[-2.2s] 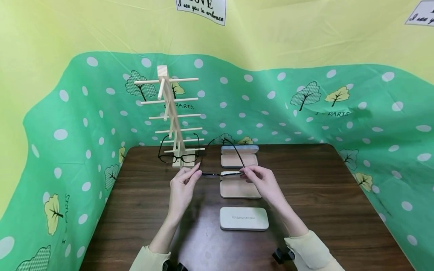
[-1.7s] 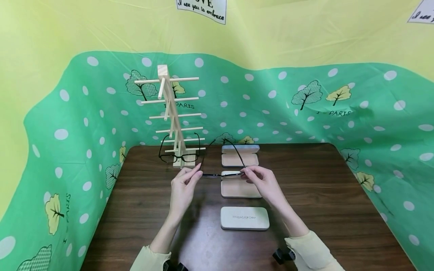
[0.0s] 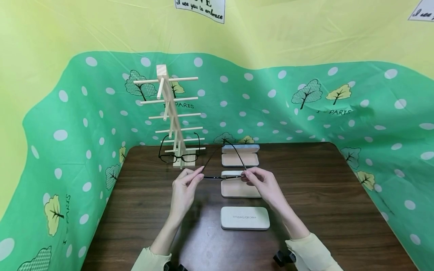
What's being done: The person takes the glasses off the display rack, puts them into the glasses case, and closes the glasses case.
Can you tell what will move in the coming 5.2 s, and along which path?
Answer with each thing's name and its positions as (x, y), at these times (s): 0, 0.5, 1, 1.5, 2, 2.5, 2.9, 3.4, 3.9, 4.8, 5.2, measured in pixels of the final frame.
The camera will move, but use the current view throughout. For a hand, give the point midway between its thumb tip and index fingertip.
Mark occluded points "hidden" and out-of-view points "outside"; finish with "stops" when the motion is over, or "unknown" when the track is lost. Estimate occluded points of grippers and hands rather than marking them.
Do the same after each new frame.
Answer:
black sunglasses: (223, 178) (224, 178) (226, 179) (227, 181) (229, 180) (231, 181) (233, 182) (234, 183) (235, 184) (235, 187) (238, 188)
left hand: (210, 171) (211, 173) (214, 175) (215, 176) (216, 175) (219, 176) (221, 176) (222, 177) (222, 178) (222, 180) (224, 181)
right hand: (250, 174) (251, 175) (253, 176) (256, 177) (257, 175) (258, 173) (259, 174) (260, 175) (260, 177) (260, 180) (260, 181)

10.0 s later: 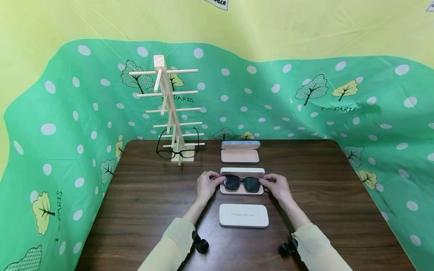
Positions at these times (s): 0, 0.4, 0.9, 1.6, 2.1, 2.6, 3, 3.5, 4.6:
right hand: (267, 180) (268, 180) (268, 179) (272, 173) (271, 172) (266, 172) (266, 173) (266, 174) (265, 177)

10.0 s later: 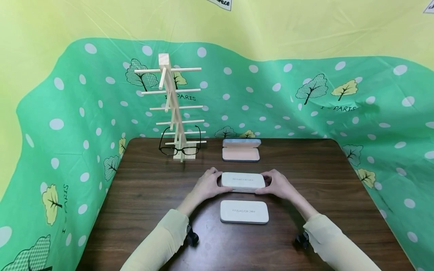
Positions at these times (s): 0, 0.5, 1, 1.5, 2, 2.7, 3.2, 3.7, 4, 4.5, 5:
left hand: (233, 182) (233, 185) (233, 185) (233, 185) (233, 185) (226, 178) (210, 173) (193, 170) (185, 167) (169, 159) (165, 151)
right hand: (264, 184) (265, 186) (265, 186) (265, 185) (265, 185) (261, 179) (249, 164) (230, 156) (221, 154) (213, 148) (207, 147)

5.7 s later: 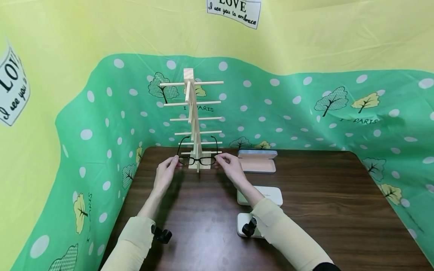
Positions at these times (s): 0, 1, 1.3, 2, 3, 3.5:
black-framed clear eyeglasses: (197, 160) (200, 170) (204, 175) (221, 184) (237, 185) (242, 186)
left hand: (186, 159) (188, 166) (192, 172) (209, 184) (221, 175) (226, 177)
right hand: (221, 158) (226, 162) (230, 165) (245, 171) (263, 179) (269, 180)

